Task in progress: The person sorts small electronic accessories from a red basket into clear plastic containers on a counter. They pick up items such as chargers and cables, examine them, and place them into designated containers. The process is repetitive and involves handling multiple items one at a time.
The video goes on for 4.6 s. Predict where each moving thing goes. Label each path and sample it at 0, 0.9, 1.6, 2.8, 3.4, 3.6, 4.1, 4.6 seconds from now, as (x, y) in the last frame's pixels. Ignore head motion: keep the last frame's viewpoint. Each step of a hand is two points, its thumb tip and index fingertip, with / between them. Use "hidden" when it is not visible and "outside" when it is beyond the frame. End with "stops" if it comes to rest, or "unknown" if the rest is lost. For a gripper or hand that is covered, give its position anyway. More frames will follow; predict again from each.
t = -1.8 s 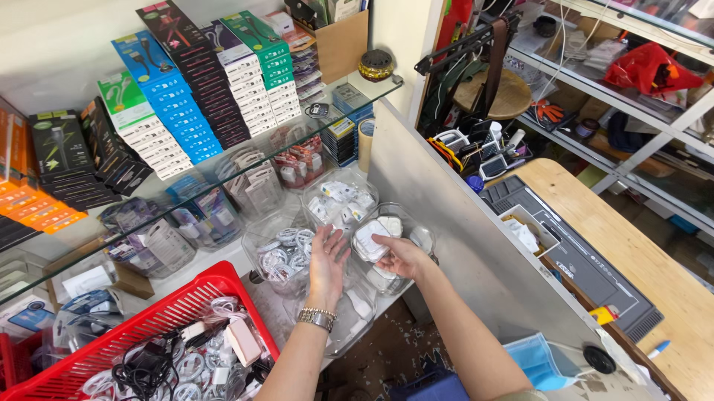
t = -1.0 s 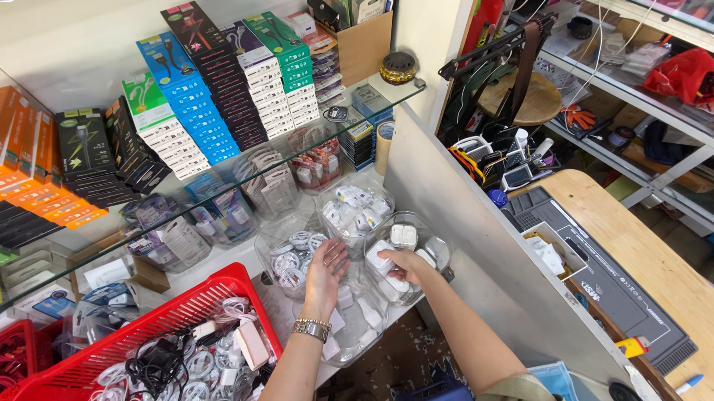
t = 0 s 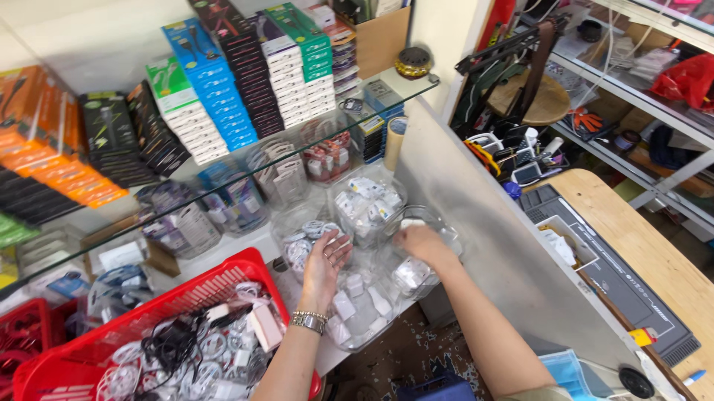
coiled white cable: hidden (213, 323) (213, 327) (280, 267) (303, 250) hidden hidden hidden
coiled white cable: hidden (205, 373) (198, 379) (258, 275) (279, 256) hidden hidden hidden
left hand: (326, 235)/(338, 232) (175, 363)/(186, 360) (188, 383)/(193, 371) (253, 280)/(246, 262) (292, 270)/(292, 260) (253, 287)/(255, 279) (127, 369)/(138, 361) outside
right hand: (395, 237)/(399, 240) (214, 338)/(224, 337) (212, 328)/(224, 311) (275, 274)/(276, 258) (309, 246)/(305, 243) (261, 261)/(259, 259) (209, 366)/(209, 359) (230, 366)/(224, 353)

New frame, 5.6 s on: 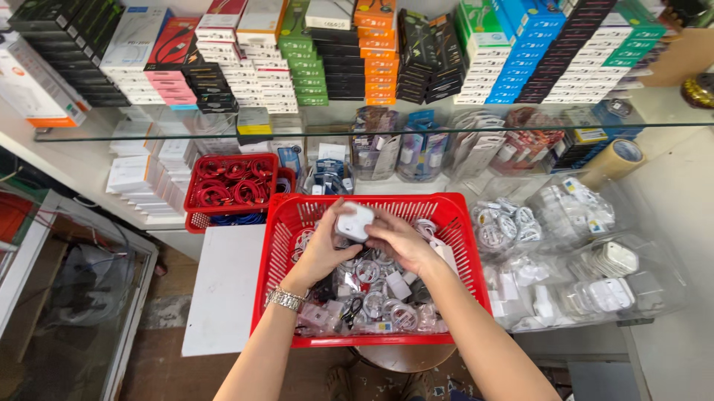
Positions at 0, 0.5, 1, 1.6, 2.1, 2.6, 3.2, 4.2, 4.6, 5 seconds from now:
white square earphone case: (354, 222) (409, 204) (485, 226) (609, 255) (709, 280) (613, 295) stops
left hand: (360, 248)/(353, 210) (390, 217)/(396, 194) (464, 230)/(468, 210) (579, 252)/(579, 240) (625, 274)/(624, 263) (604, 271)/(604, 272) (536, 218)/(543, 214) (317, 277)/(322, 276) (329, 275)/(325, 276) (313, 297)/(310, 290)
right hand: (369, 227)/(362, 213) (423, 214)/(419, 196) (486, 223)/(483, 212) (601, 294)/(599, 278) (699, 280)/(706, 266) (613, 299)/(611, 285) (564, 223)/(559, 211) (356, 291)/(354, 277) (349, 283)/(346, 274) (340, 280)/(345, 279)

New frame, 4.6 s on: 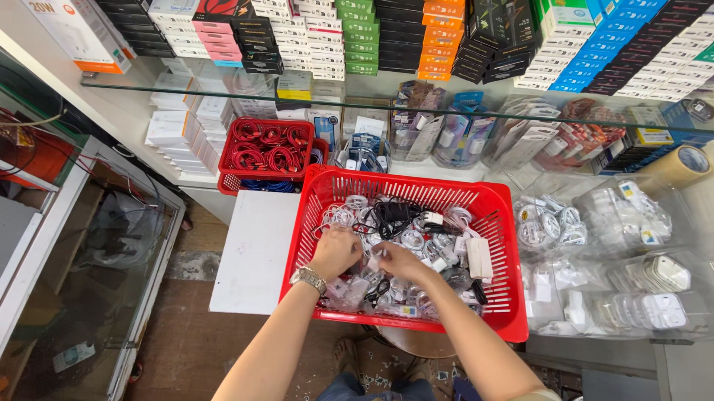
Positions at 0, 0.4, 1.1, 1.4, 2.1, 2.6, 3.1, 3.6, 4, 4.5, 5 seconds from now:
white charger in clear wrapper: (374, 262) (382, 268) (394, 225) (470, 215) (652, 217) (638, 220) hidden hidden hidden hidden hidden
small white cube charger: hidden hidden hidden hidden hidden hidden hidden hidden hidden (440, 240) (476, 232)
left hand: (360, 254)/(356, 254) (340, 273)/(337, 266) (382, 228)/(392, 226) (462, 222)/(468, 210) (637, 214)/(632, 203) (633, 211)/(629, 210) (579, 254)/(580, 258) (483, 218)/(491, 222) (423, 246)/(430, 241) (425, 252)/(429, 241) (466, 243)/(468, 226)
right hand: (378, 265)/(375, 255) (371, 260)/(375, 259) (403, 214)/(402, 215) (478, 213)/(475, 206) (672, 227)/(687, 223) (653, 217)/(664, 211) (553, 311)/(547, 299) (532, 234)/(531, 242) (442, 259)/(431, 253) (438, 252)/(437, 237) (482, 246)/(473, 218)

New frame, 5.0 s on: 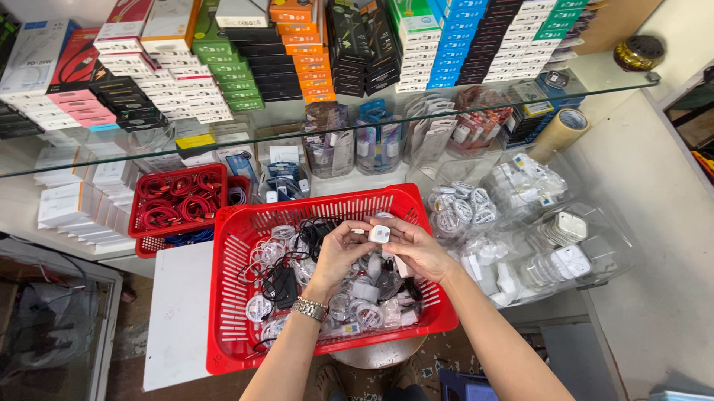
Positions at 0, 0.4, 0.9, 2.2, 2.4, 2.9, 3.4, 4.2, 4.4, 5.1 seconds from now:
small white cube charger: (379, 234) (453, 219) hidden hidden hidden hidden hidden hidden hidden hidden
white charger with bundled cable: hidden hidden hidden (384, 246) (387, 236) (377, 226) (365, 233) (356, 236) (352, 237) (380, 213)
left hand: (373, 247)/(371, 230) (445, 240)/(446, 218) (489, 269)/(490, 269) (349, 257)/(336, 247) (358, 240)/(362, 240) (371, 218)/(387, 214) (363, 214)/(385, 217) (349, 209)/(378, 222) (345, 211)/(372, 222) (338, 251)/(344, 248)
right hand: (386, 246)/(375, 221) (458, 219)/(449, 207) (480, 290)/(481, 280) (382, 261)/(392, 225) (386, 251)/(394, 216) (411, 208)/(397, 202) (403, 199)/(396, 196) (397, 187)/(398, 203) (392, 190)/(394, 206) (382, 221)/(382, 213)

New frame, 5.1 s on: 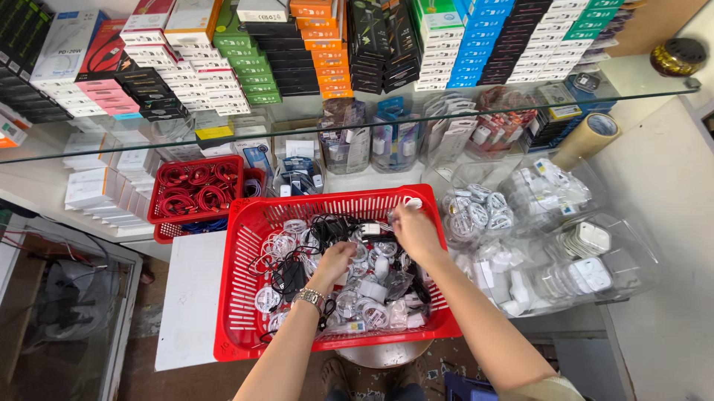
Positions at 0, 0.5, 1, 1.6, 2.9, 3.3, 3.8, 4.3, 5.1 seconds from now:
coiled white cable: hidden hidden (408, 220) (492, 238) hidden hidden hidden hidden hidden
pinkish white power bank: hidden (337, 266) (384, 240) (330, 267) stops
coiled white cable: hidden hidden hidden hidden hidden hidden (378, 261) (399, 239) (375, 259)
white wall charger: hidden hidden hidden hidden hidden hidden (369, 283) (369, 283) (379, 234)
left hand: (351, 250)/(357, 247) (376, 267)/(368, 262) (384, 246)/(381, 236) (491, 233)/(490, 231) (404, 217)/(405, 216) (345, 269)/(345, 257) (361, 270)/(361, 269) (358, 271)/(360, 269) (341, 234)/(351, 231)
right hand: (398, 223)/(399, 216) (382, 247)/(387, 241) (423, 217)/(410, 213) (519, 233)/(502, 237) (439, 194)/(436, 188) (389, 257)/(389, 255) (389, 265)/(393, 255) (409, 239)/(409, 224) (382, 248)/(384, 228)

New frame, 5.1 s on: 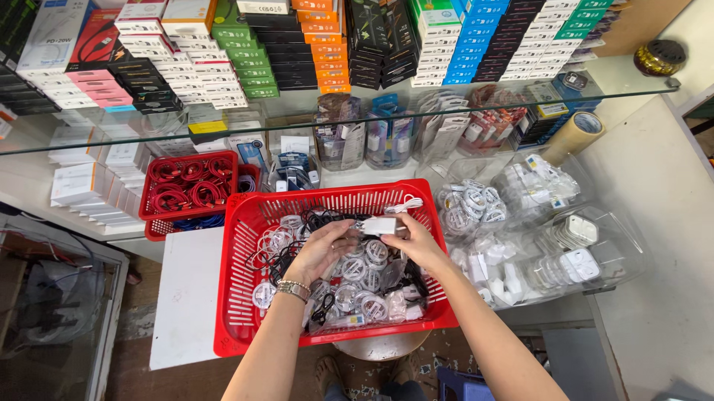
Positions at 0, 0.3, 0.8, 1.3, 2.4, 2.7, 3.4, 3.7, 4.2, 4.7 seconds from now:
coiled white cable: (376, 252) (370, 256) (363, 262) (374, 254) (503, 204) (480, 190) hidden hidden hidden hidden
white wall charger: (379, 226) (354, 245) hidden hidden hidden hidden hidden hidden hidden hidden
wrapped white charger with blue and yellow label: hidden hidden hidden hidden hidden hidden hidden hidden (328, 246) (367, 221)
left hand: (342, 228)/(351, 224) (333, 242)/(337, 234) (305, 257)/(299, 243) (354, 272)/(347, 267) (464, 202)/(461, 192) (477, 213)/(472, 198) (373, 222)/(372, 221) (304, 247)/(302, 239) (316, 245)/(319, 242) (350, 220)/(357, 211)
right hand: (383, 241)/(383, 221) (355, 247)/(358, 247) (363, 273)/(367, 249) (379, 250)/(379, 250) (497, 201)/(497, 193) (469, 205)/(470, 198) (406, 209)/(404, 203) (356, 248)/(353, 243) (343, 247)/(336, 233) (398, 218)/(386, 197)

